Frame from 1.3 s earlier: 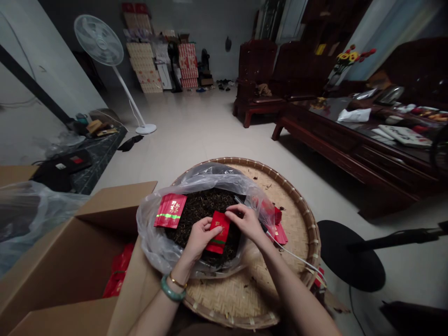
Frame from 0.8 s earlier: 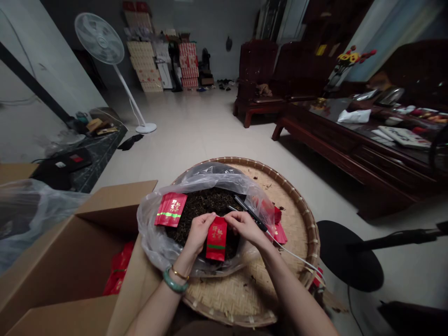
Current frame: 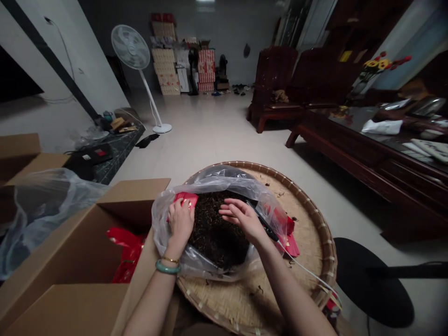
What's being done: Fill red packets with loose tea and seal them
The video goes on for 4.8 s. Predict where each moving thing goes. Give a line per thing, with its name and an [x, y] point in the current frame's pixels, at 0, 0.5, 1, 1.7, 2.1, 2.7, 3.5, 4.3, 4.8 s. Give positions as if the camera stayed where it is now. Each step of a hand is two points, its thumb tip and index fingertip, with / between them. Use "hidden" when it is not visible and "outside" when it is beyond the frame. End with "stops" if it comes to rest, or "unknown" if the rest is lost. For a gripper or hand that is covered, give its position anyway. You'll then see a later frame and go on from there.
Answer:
red tea packet: [187, 199] [185, 202] [224, 227] [225, 226] [228, 231] [230, 230] [229, 232] [215, 225] [212, 227]
left hand: [192, 207]/[192, 201] [187, 205]/[189, 205] [222, 222]/[223, 219] [221, 225]/[223, 220] [217, 223]/[223, 220] [227, 240]/[231, 225] [226, 239]/[230, 222] [219, 227]/[213, 213] [214, 226]/[216, 213]
right hand: [228, 205]/[224, 202] [234, 212]/[230, 212] [233, 216]/[230, 202] [233, 228]/[229, 225] [237, 229]/[225, 229] [236, 231]/[225, 231] [235, 230]/[224, 227] [229, 238]/[227, 216] [224, 235]/[221, 222]

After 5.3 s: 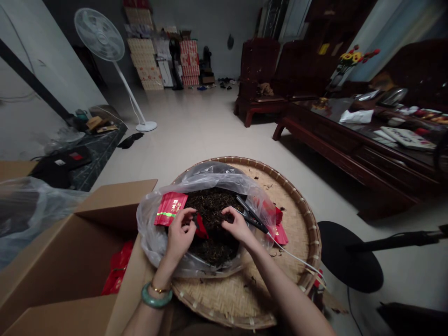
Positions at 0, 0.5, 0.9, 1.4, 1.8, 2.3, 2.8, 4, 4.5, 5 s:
red tea packet: [200, 227] [201, 230] [203, 231] [205, 228] [212, 219] [213, 218] [211, 219] [213, 217] [212, 221] [210, 222]
left hand: [194, 221]/[197, 212] [196, 220]/[200, 218] [202, 220]/[202, 217] [198, 218]/[207, 213] [211, 219]/[217, 214] [209, 217]/[212, 206] [208, 218]/[209, 204] [212, 219]/[214, 203] [216, 226]/[216, 209] [216, 227]/[215, 212]
right hand: [223, 224]/[222, 216] [225, 215]/[219, 213] [232, 209]/[221, 209] [233, 207]/[226, 208] [233, 203]/[226, 202] [221, 224]/[214, 208] [219, 223]/[210, 217] [221, 220]/[213, 219] [219, 219]/[215, 211] [218, 219]/[213, 217]

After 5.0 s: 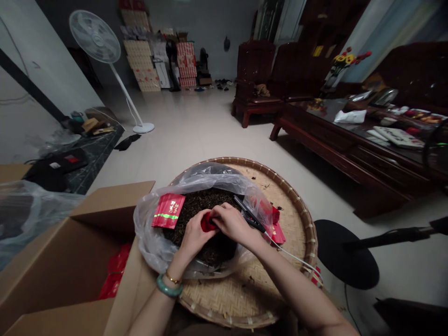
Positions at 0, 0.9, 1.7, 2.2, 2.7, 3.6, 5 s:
red tea packet: [208, 222] [204, 218] [209, 223] [211, 225] [212, 228] [209, 229] [215, 237]
left hand: [214, 228]/[212, 213] [209, 227]/[206, 205] [220, 227]/[217, 220] [220, 228]/[220, 220] [216, 216]/[216, 214] [216, 234]/[217, 232] [226, 237]/[222, 230]
right hand: [215, 219]/[210, 217] [210, 219]/[209, 216] [210, 240]/[210, 224] [210, 237]/[218, 231] [215, 216]/[219, 219] [216, 225]/[219, 228] [209, 221]/[212, 221]

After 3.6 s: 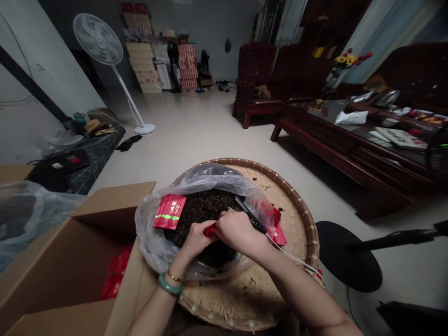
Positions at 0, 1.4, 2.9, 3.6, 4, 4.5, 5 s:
black handheld heat sealer: [251, 217] [251, 217] [240, 214] [233, 218] [229, 219] [230, 214] [228, 215]
red tea packet: [210, 231] [216, 238] [211, 232] [215, 233] [216, 238] [215, 232] [215, 234]
left hand: [217, 235]/[218, 233] [227, 238]/[223, 232] [222, 229]/[219, 222] [225, 233]/[222, 229] [228, 236]/[225, 229] [226, 231]/[223, 226] [226, 231]/[223, 226]
right hand: [218, 226]/[220, 229] [210, 222]/[213, 222] [235, 228]/[233, 207] [227, 228]/[225, 217] [222, 230]/[220, 217] [224, 224]/[223, 209] [222, 222]/[220, 213]

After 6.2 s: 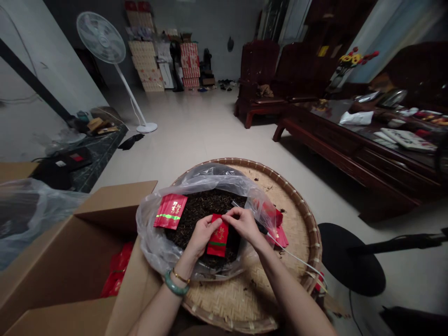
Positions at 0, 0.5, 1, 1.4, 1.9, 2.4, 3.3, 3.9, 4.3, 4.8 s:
black handheld heat sealer: [256, 221] [256, 221] [256, 221] [243, 217] [243, 209] [251, 217] stops
red tea packet: [218, 236] [218, 236] [104, 251] hidden hidden hidden hidden hidden hidden hidden
red tea packet: hidden [164, 208] [164, 208] [164, 208] [169, 206] [216, 234] [220, 245] [219, 245] [217, 240] [220, 235]
left hand: [223, 221]/[222, 222] [215, 215]/[218, 222] [185, 208]/[186, 200] [180, 208]/[177, 204] [173, 207]/[176, 204] [212, 225]/[218, 216] [219, 234]/[218, 232] [218, 238]/[219, 236] [218, 234]/[220, 233] [216, 232]/[222, 228]
right hand: [222, 215]/[224, 220] [223, 223]/[227, 224] [194, 214]/[190, 201] [236, 218]/[237, 207] [242, 214]/[241, 199] [226, 221]/[217, 223] [229, 229]/[223, 219] [228, 229]/[227, 233] [225, 234]/[222, 233] [224, 238]/[216, 236]

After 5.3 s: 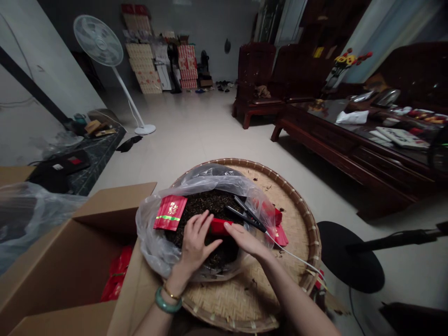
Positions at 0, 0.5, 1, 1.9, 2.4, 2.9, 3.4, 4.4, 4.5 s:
red tea packet: [218, 228] [212, 224] [199, 217] [197, 215] [199, 215] [201, 216] [213, 220] stops
handful of loose tea: hidden hidden hidden [223, 218] [223, 221] [225, 221] [236, 201] hidden hidden
left hand: [218, 235]/[213, 215] [212, 229]/[212, 215] [203, 220]/[197, 207] [199, 218]/[194, 207] [201, 219]/[196, 207] [202, 220]/[199, 209] [213, 224]/[213, 212] stops
right hand: [224, 223]/[214, 232] [231, 208]/[220, 224] [215, 243]/[212, 219] [221, 226]/[219, 217] [230, 207]/[223, 210] [228, 210]/[223, 209] [239, 193]/[237, 191] [216, 213]/[215, 206] [218, 212]/[217, 206]

